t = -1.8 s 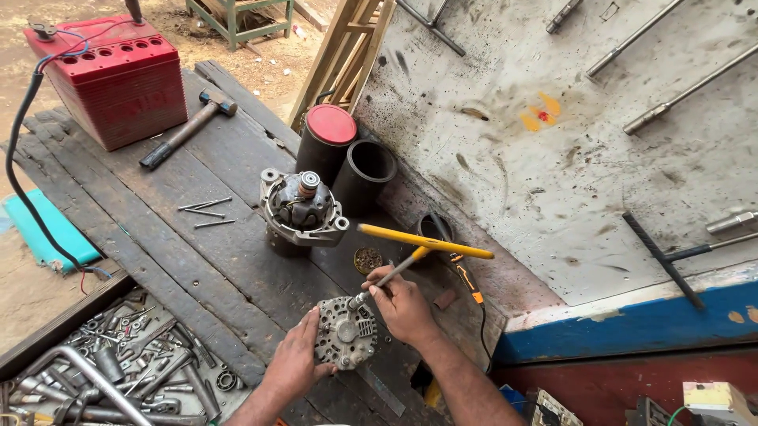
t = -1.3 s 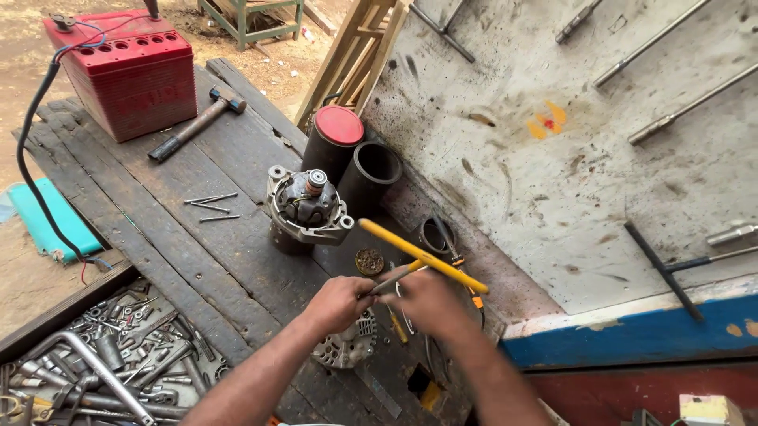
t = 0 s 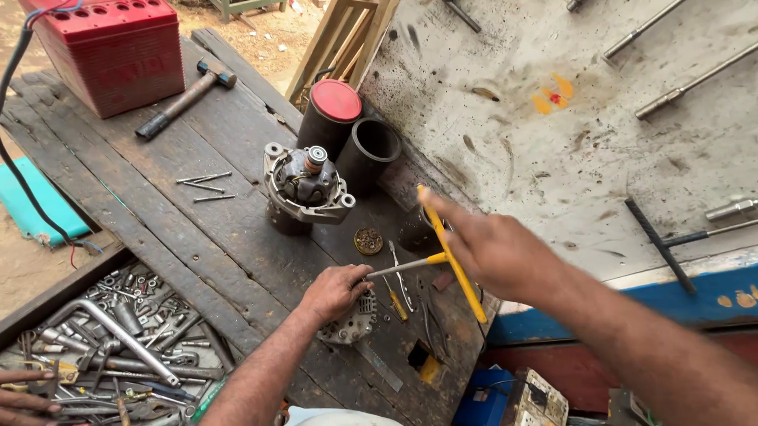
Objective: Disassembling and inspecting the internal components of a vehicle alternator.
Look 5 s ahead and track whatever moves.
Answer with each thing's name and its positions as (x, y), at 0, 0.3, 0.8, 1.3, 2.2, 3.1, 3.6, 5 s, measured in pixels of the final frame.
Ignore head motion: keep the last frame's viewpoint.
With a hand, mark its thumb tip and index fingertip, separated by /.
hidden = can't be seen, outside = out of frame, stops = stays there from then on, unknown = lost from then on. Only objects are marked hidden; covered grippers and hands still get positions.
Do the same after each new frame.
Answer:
yellow T-handle socket wrench: (415, 263) (405, 260) (409, 260) (397, 259) (408, 271) (409, 267) (411, 268) (411, 276)
left hand: (373, 284)/(369, 272) (374, 285)/(366, 274) (373, 286)/(365, 276) (372, 286)/(360, 277) (372, 289)/(359, 279) (366, 292)/(355, 283) (359, 294)/(359, 278) (359, 295)/(358, 278)
right hand: (447, 245)/(438, 200) (431, 263)/(443, 250) (425, 250)/(439, 220) (422, 258)/(435, 249) (452, 262)/(430, 251) (432, 246)/(440, 217) (448, 265)/(424, 243) (462, 269)/(427, 261)

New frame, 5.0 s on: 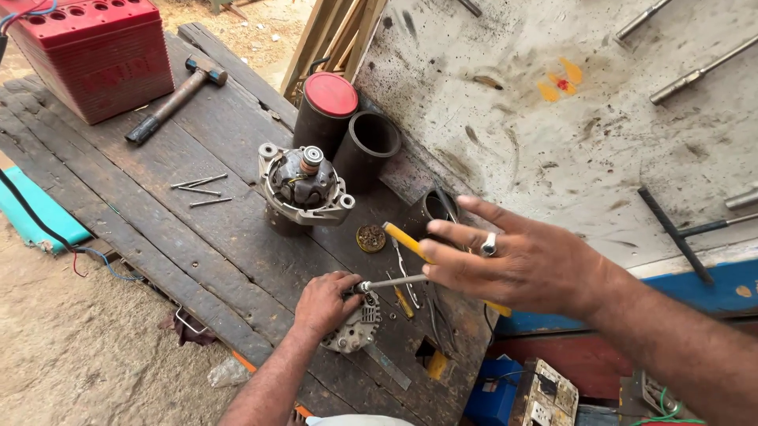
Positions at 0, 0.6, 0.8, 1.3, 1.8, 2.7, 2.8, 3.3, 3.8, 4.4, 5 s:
yellow T-handle socket wrench: (412, 279) (409, 273) (410, 274) (410, 266) (409, 266) (411, 260) stops
alternator rear housing with stator coil: (352, 322) (351, 317) (348, 316) (344, 309) (344, 313) (345, 310) (345, 309) stops
left hand: (360, 297)/(358, 279) (359, 292)/(357, 274) (359, 305)/(352, 271) (346, 366)/(308, 287) (334, 357)/(321, 273) (341, 356)/(325, 273) (337, 355)/(332, 270) (332, 344)/(338, 270) stops
right hand: (466, 278)/(428, 272) (447, 277)/(428, 264) (454, 276)/(430, 257) (453, 266)/(431, 252) (448, 293)/(425, 251) (447, 258)/(428, 246) (448, 258)/(428, 245) (444, 257)/(432, 245) (432, 276)/(436, 247) (426, 279)/(439, 256) (425, 274)/(424, 250)

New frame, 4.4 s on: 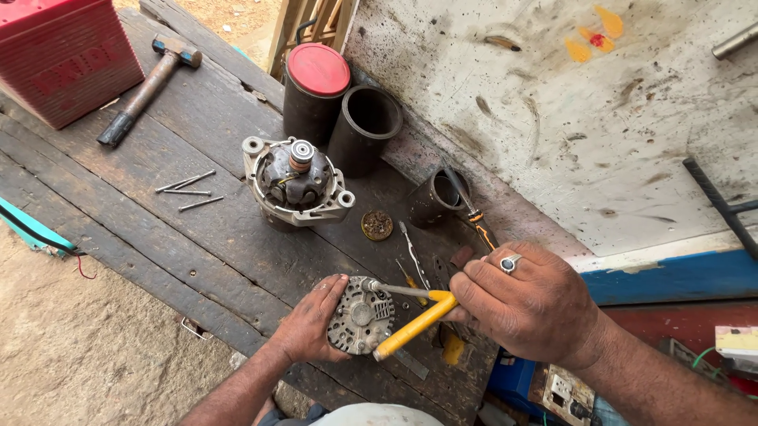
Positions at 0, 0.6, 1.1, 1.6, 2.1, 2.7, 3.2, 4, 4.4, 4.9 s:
yellow T-handle socket wrench: (420, 292) (427, 290) (527, 339) (419, 385) (404, 382) stops
alternator rear housing with stator coil: (359, 316) (360, 312) (358, 308) (364, 307) (389, 331) (404, 350) (352, 325) (325, 333) stops
left hand: (347, 354)/(346, 275) (350, 360)/(351, 274) (336, 296)/(310, 276) (353, 292)/(340, 279) (403, 357)/(376, 310) (420, 415)/(370, 295) (353, 378)/(316, 293) (327, 369)/(289, 304) (327, 388)/(289, 307) (326, 378)/(286, 303)
right hand: (445, 318)/(459, 289) (444, 311)/(441, 284) (616, 344)/(604, 325) (465, 384)/(457, 391) (433, 334)/(398, 340) (444, 417)/(430, 313) (367, 361)/(366, 306) (333, 317)/(351, 305) (340, 311)/(346, 301) (338, 313)/(352, 299)

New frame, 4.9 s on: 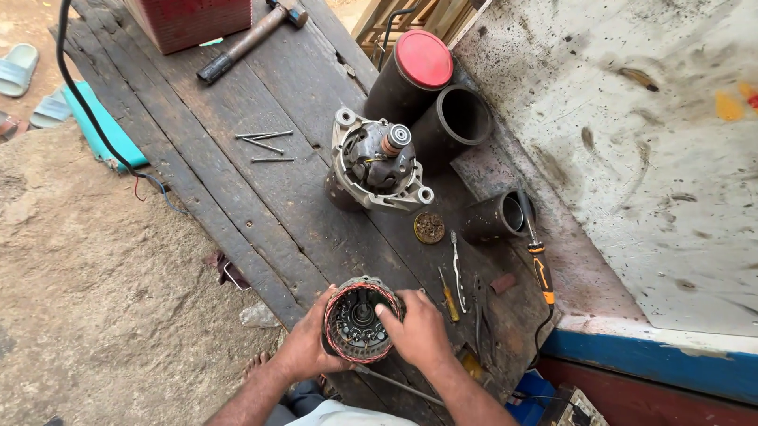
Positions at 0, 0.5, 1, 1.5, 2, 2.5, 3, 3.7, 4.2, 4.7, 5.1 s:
alternator rear housing with stator coil: (361, 321) (392, 312) (395, 287) (401, 281) (401, 281) (401, 282) (402, 290) (398, 293) (386, 306) (386, 311) (394, 294)
left hand: (356, 368)/(331, 281) (374, 355)/(364, 284) (387, 333)/(375, 273) (406, 331)/(376, 253) (403, 329)/(376, 252) (401, 329)/(377, 251) (399, 332)/(377, 253) (395, 335)/(375, 259) (377, 346)/(367, 273) (376, 349)/(367, 276) (391, 337)/(382, 261)
right hand: (383, 307)/(398, 295) (419, 292)/(419, 288) (403, 309)/(420, 240) (405, 308)/(412, 240) (403, 304)/(410, 237) (409, 281)/(416, 239) (421, 252)/(418, 272) (419, 257)/(417, 272) (413, 276)/(413, 280) (417, 282)/(410, 277) (404, 323)/(406, 251)

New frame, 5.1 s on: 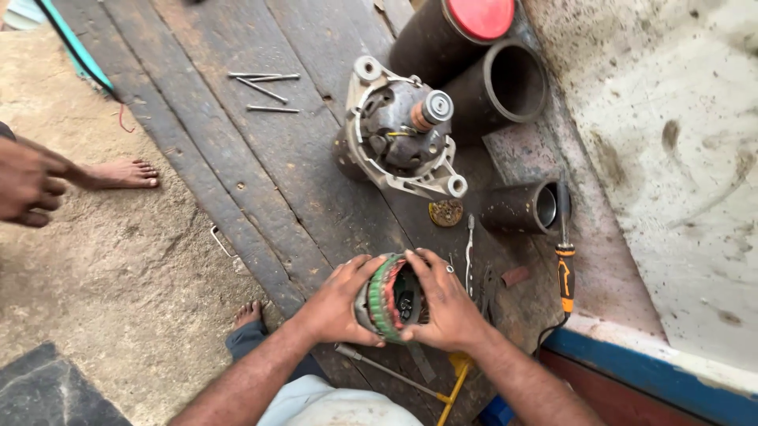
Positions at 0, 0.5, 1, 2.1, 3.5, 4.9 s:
alternator rear housing with stator coil: (390, 298) (398, 289) (399, 284) (390, 307) (367, 259) (365, 277)
left hand: (380, 344)/(381, 256) (393, 339)/(381, 247) (395, 334)/(384, 245) (371, 340)/(364, 261) (360, 309)/(340, 225) (366, 329)/(335, 240)
right hand: (397, 338)/(412, 251) (406, 325)/(413, 239) (405, 319)/(416, 241) (432, 314)/(432, 293) (404, 234)/(411, 246) (400, 260)/(401, 254)

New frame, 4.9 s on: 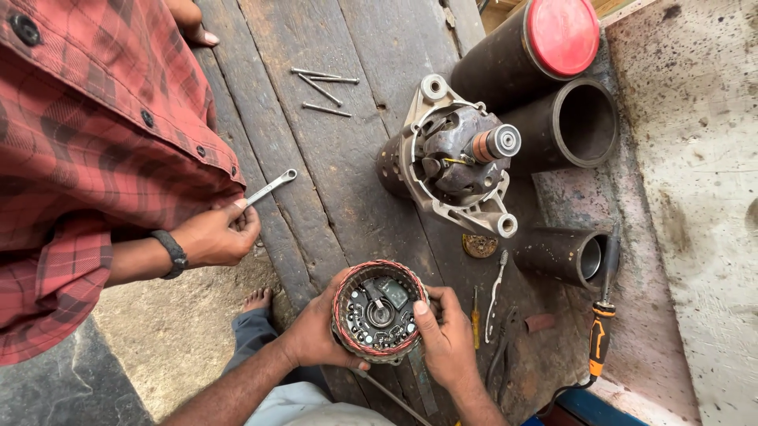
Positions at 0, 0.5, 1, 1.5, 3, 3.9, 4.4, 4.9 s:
alternator rear housing with stator coil: (378, 311) (390, 317) (401, 337) (394, 334) (411, 337) stops
left hand: (368, 368)/(354, 265) (375, 370)/(364, 267) (385, 381)/(363, 304) (349, 360)/(387, 275) (381, 380)/(420, 290) (380, 379)/(417, 288) (380, 375)/(418, 287) (380, 380)/(423, 291)
right hand: (419, 302)/(419, 293) (440, 310)/(431, 302) (445, 319)/(433, 300) (441, 334)/(435, 311) (400, 371)/(441, 306) (405, 365)/(435, 307) (405, 359)/(433, 306) (402, 351)/(430, 308)

